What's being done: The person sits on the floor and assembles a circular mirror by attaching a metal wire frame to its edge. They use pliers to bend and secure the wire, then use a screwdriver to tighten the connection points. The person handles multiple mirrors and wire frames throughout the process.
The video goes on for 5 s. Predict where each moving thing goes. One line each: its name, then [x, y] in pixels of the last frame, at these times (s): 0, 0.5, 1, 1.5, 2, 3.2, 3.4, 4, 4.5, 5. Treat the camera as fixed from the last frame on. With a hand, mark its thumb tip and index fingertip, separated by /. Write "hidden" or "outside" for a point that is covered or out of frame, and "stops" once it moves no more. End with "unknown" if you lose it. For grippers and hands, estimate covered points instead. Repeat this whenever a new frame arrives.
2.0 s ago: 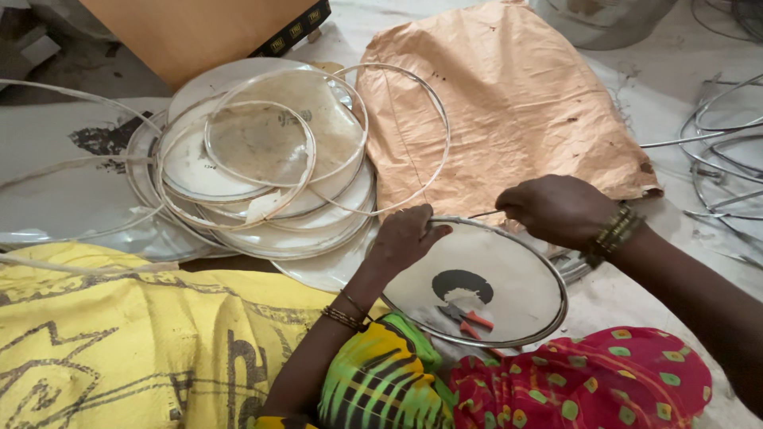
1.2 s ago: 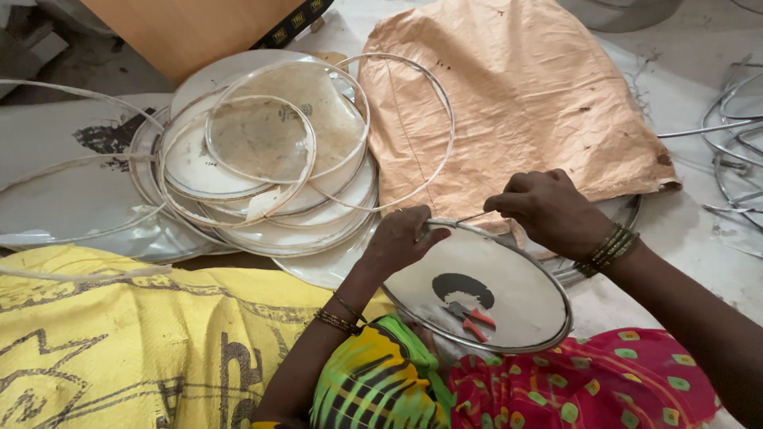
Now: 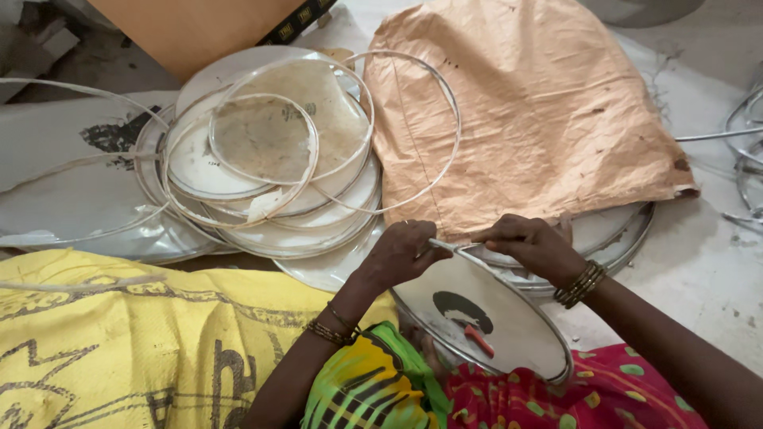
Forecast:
torn white disc with black centre and metal rim: [479, 311] [478, 316] [482, 312] [466, 230] [496, 153] [462, 163] [457, 146] [449, 133] [471, 94] [553, 69]
red-handled pliers: [475, 336] [475, 336] [475, 336] [475, 336] [475, 336] [469, 321] [467, 321] [501, 291] [503, 296] [517, 285]
small red-handled screwdriver: [479, 243] [572, 279] [658, 314] [740, 346] outside stops
left hand: [450, 256]/[425, 244] [446, 259]/[426, 242] [441, 250]/[422, 239] [410, 188]/[403, 184] [472, 159]/[463, 140] [436, 131]/[439, 134] [436, 122]/[437, 120] [422, 122]/[421, 113] [432, 107]/[432, 95] [471, 108]/[474, 113]
right hand: [487, 246]/[476, 238] [464, 267]/[451, 260] [492, 261]/[488, 254] [735, 343]/[723, 328] [707, 303]/[727, 286] [473, 362]/[479, 331] [477, 358]/[474, 330] [496, 311]/[488, 299] [532, 321]/[475, 285] [556, 317]/[483, 274]

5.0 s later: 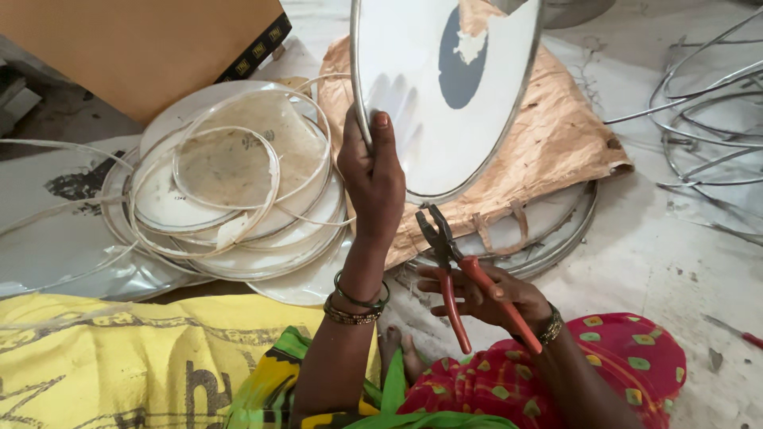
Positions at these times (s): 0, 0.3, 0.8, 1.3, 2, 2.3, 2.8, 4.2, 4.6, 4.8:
torn white disc with black centre and metal rim: [444, 74] [474, 65] [461, 80] [460, 129] [492, 140] [530, 118] [553, 121] [517, 123] [508, 140] [529, 120]
red-handled pliers: [463, 271] [467, 265] [459, 268] [457, 287] [492, 267] [535, 259] [550, 269] [532, 261] [510, 253] [529, 255]
left hand: [381, 116]/[388, 119] [393, 121]/[403, 124] [398, 122]/[402, 109] [437, 147]/[431, 129] [476, 122]/[471, 109] [536, 116]/[532, 100] [577, 118]/[577, 103] [523, 110]/[516, 97] [504, 98]/[497, 87] [535, 101]/[528, 88]
right hand: [494, 292]/[434, 265] [503, 290]/[441, 260] [482, 286]/[462, 282] [460, 288]/[435, 282] [502, 278]/[474, 257] [548, 267]/[524, 254] [562, 270]/[542, 252] [543, 271]/[513, 245] [513, 262]/[494, 239] [537, 267]/[510, 241]

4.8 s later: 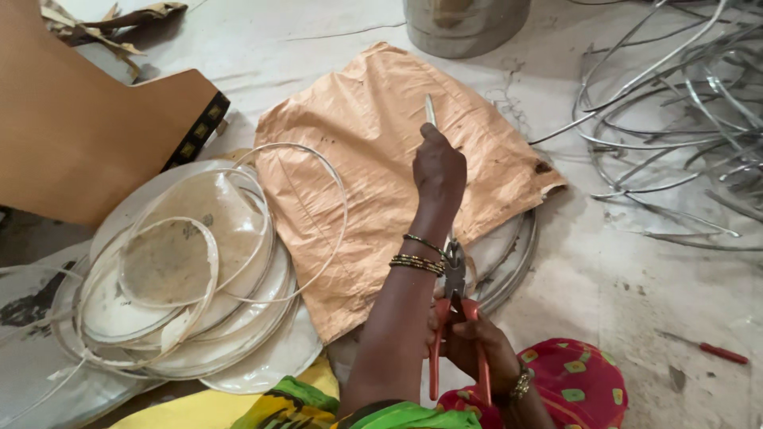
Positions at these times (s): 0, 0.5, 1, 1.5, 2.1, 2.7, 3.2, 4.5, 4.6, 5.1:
torn white disc with black centre and metal rim: [439, 167] [456, 179] [453, 186] [407, 193] [388, 204] [400, 192] [406, 169] [360, 197] [364, 195] [380, 165]
red-handled pliers: [455, 310] [467, 342] [469, 339] [441, 368] [413, 355] [419, 315] [455, 365] [396, 326] [398, 330] [432, 317]
left hand: [439, 148]/[430, 137] [459, 178]/[448, 154] [460, 172]/[452, 156] [370, 145]/[362, 139] [367, 214]/[362, 194] [381, 177]/[376, 169] [380, 116]/[375, 116] [342, 202]/[336, 191] [345, 202]/[336, 191] [357, 115]/[352, 110]
right hand: [460, 326]/[435, 298] [480, 354]/[439, 328] [475, 348]/[451, 330] [449, 400]/[421, 366] [416, 378]/[393, 345] [413, 324]/[403, 316] [450, 400]/[439, 378] [391, 341]/[383, 330] [392, 334]/[387, 329] [434, 326]/[425, 326]

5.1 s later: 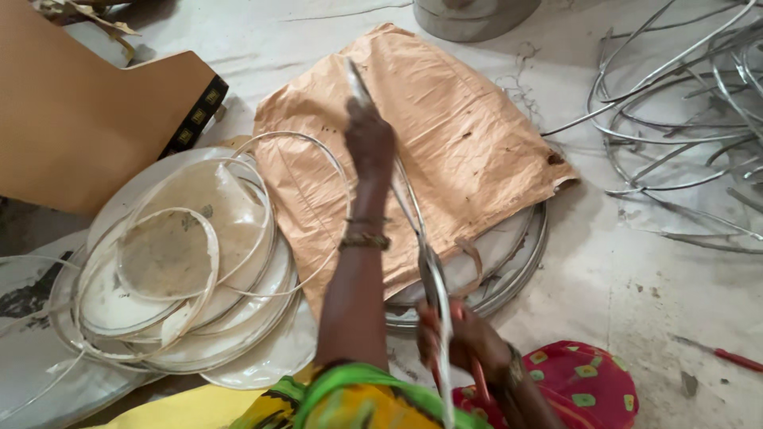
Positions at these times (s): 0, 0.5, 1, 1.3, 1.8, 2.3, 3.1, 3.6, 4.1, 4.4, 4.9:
torn white disc with black centre and metal rim: [387, 155] [368, 173] [361, 209] [332, 296] [336, 313] [337, 313] [344, 310] [327, 295] [358, 293] [376, 314] [399, 307]
red-handled pliers: [441, 316] [482, 352] [522, 309] [555, 310] [519, 311] [503, 275] [560, 261] outside outside outside hidden
green-handled screwdriver: outside outside outside outside outside outside outside outside outside outside [555, 339]
left hand: [364, 101]/[358, 96] [336, 133]/[313, 108] [368, 214]/[371, 212] [355, 266]/[349, 260] [353, 289]/[348, 284] [351, 287]/[346, 277] [347, 293]/[344, 282] [297, 261]/[293, 251] [327, 250]/[319, 240] [349, 282]/[350, 258] [458, 398]/[425, 371]
right hand: [443, 325]/[433, 325] [488, 366]/[462, 350] [522, 322]/[505, 299] [565, 305]/[538, 294] [518, 292]/[519, 298] [512, 295]/[517, 266] [600, 275]/[558, 230] outside/[679, 417] outside outside [578, 337]/[579, 314]

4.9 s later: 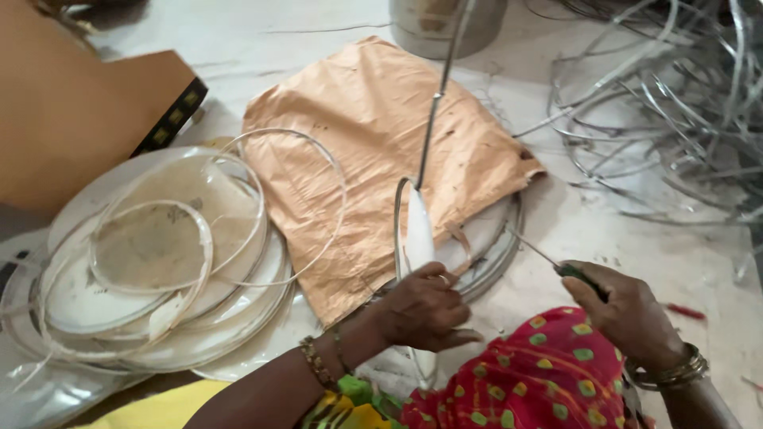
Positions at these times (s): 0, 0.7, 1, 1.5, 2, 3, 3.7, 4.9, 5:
torn white disc with black centre and metal rim: [417, 268] [412, 271] [411, 272] [413, 271] [413, 272] [400, 264] [399, 266] [387, 255] [389, 254]
green-handled screwdriver: [563, 268] [414, 207] [396, 202] [389, 200] [380, 192] hidden [400, 186] hidden hidden
left hand: [477, 341]/[445, 323] [495, 335]/[459, 318] [499, 337]/[461, 320] [500, 337]/[462, 319] [496, 334]/[460, 322] [478, 315]/[450, 314] [485, 295]/[452, 298] [465, 293]/[446, 299] [463, 290]/[445, 298]
right hand: [570, 282]/[568, 266] [465, 219]/[461, 196] [459, 209]/[449, 192] [454, 206]/[446, 192] [450, 198]/[440, 186] [414, 242]/[412, 211] [445, 186]/[447, 175] [405, 228]/[398, 211] [399, 233]/[391, 216]

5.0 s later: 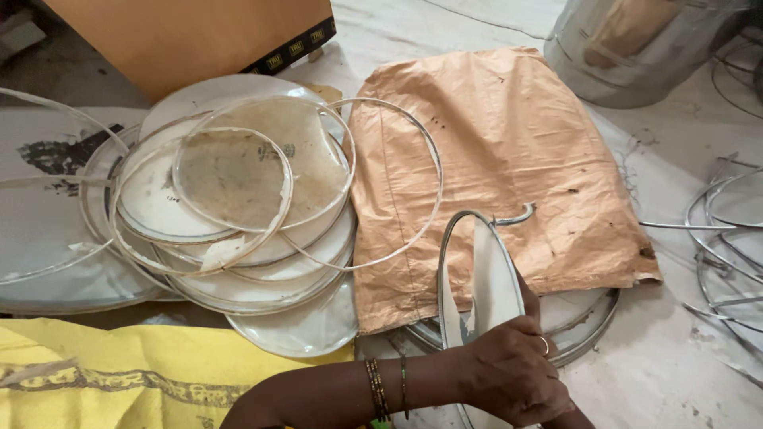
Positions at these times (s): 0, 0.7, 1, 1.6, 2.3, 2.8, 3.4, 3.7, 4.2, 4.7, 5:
torn white disc with black centre and metal rim: [482, 313] [486, 350] [491, 352] [523, 389] [448, 350] [443, 339] [450, 381] [446, 394] [446, 395] [438, 380] [442, 374]
green-handled screwdriver: hidden [588, 277] [548, 311] [589, 370] [542, 308] [512, 295] [505, 375] [484, 384] [478, 387] [476, 380] [480, 369]
left hand: [559, 405]/[532, 400] outside outside [479, 298]/[484, 272] [443, 273]/[437, 270] [436, 262]/[427, 263] [396, 339]/[362, 322] [400, 361]/[364, 336] [405, 364]/[366, 338] [408, 353]/[372, 336] [411, 345]/[378, 334]
right hand: [490, 285]/[486, 262] [608, 297]/[586, 279] [537, 331]/[547, 318] [585, 390]/[586, 356] [538, 322]/[546, 298] [511, 308]/[512, 290] [523, 405]/[509, 371] [504, 414]/[483, 375] [512, 418]/[488, 387] [510, 427]/[484, 380] [500, 404]/[486, 370]

